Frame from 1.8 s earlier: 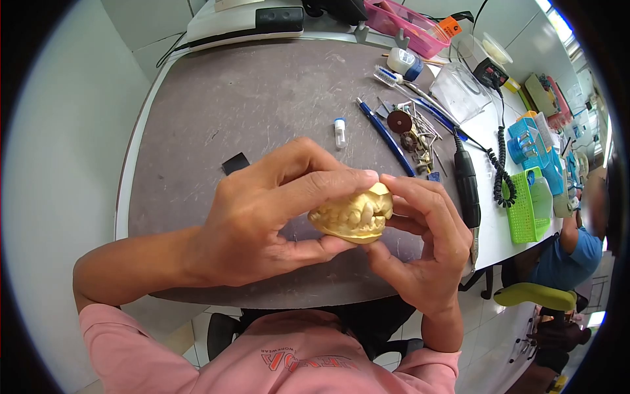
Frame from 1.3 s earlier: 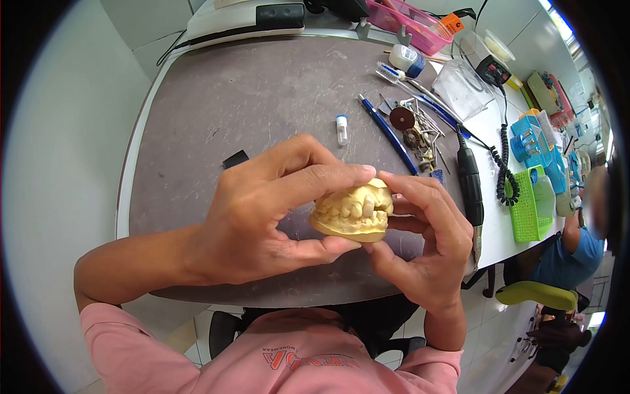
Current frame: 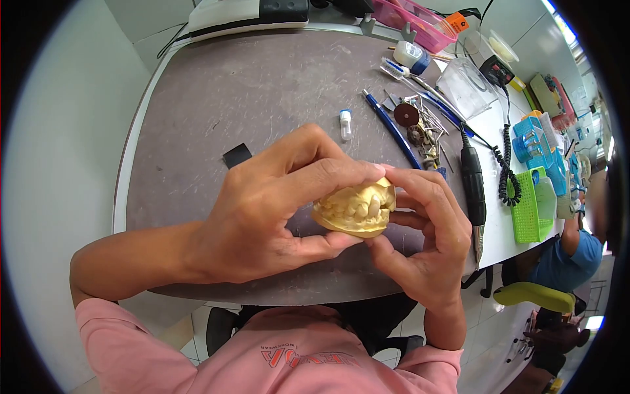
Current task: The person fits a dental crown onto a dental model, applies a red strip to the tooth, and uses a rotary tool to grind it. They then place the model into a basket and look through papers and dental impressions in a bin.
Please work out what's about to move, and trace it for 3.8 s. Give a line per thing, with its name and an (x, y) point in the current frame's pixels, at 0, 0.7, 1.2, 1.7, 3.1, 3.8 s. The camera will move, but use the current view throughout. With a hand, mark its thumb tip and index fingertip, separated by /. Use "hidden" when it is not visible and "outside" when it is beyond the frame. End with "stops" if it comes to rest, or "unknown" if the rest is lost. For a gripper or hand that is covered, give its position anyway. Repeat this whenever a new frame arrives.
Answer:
yellow dental model: (354, 208) (471, 147) (535, 194) (487, 223) (508, 204) (549, 212)
left hand: (344, 232)/(379, 169) (364, 254)/(359, 121) (344, 167)/(336, 99) (309, 142)/(317, 96) (320, 140)/(326, 108) (329, 145)/(336, 116)
right hand: (372, 229)/(386, 167) (550, 209)/(568, 165) (566, 218)/(572, 199) (545, 226)/(544, 202) (539, 214)/(554, 202) (547, 238)/(558, 232)

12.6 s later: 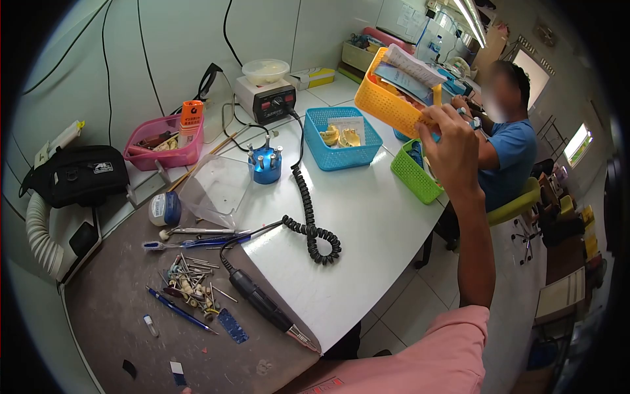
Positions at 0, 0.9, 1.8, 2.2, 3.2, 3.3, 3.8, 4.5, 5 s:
orange plastic basket: (398, 95) (376, 216) stops
bundle of papers and blue leaflet: (408, 76) (387, 204) (389, 199) (395, 184) (397, 178) (397, 178) (396, 177) stops
left hand: outside outside/(193, 391) (195, 389)/(189, 384) (187, 389)/(185, 385) (189, 389)/(186, 382) (189, 388)/(186, 382) (190, 388)/(185, 382) (197, 392)/(190, 385) outside/(192, 386)
right hand: (425, 133)/(428, 125) (391, 259)/(392, 244) (390, 263)/(398, 231) (407, 211)/(410, 193) (420, 188)/(418, 177) (421, 186)/(418, 175) (421, 183)/(420, 174) (409, 186)/(407, 175) (414, 192)/(412, 184)

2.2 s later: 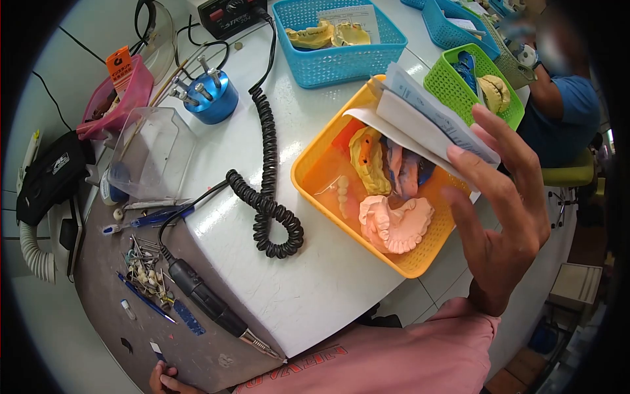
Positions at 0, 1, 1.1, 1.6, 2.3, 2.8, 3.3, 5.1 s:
bundle of papers and blue leaflet: (425, 123) (432, 108) (433, 108) (430, 106) (418, 95) (425, 101) (432, 108) (407, 144)
left hand: (158, 376)/(161, 368) (157, 378)/(160, 366) (158, 378)/(160, 366) (158, 378)/(159, 367) (163, 383)/(163, 370) (164, 386)/(164, 371) (163, 384)/(164, 371) (169, 388)/(162, 376)
right hand: (443, 189)/(455, 152) (476, 142)/(475, 120) (478, 139)/(477, 117) (478, 132)/(480, 115) (456, 137)/(454, 113) (464, 154)/(462, 135) (475, 182)/(475, 169) (417, 307)/(508, 180)

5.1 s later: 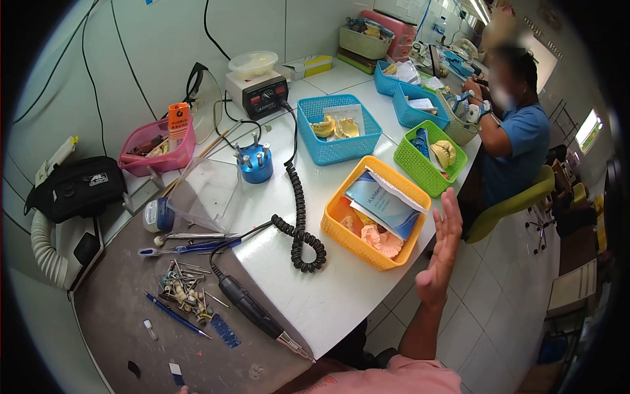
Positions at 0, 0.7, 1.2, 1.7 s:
blue basket with yellow casts: (339, 129) (333, 129) (350, 120) (362, 114)
right hand: (406, 270)/(444, 198) (358, 148)/(353, 136) unknown

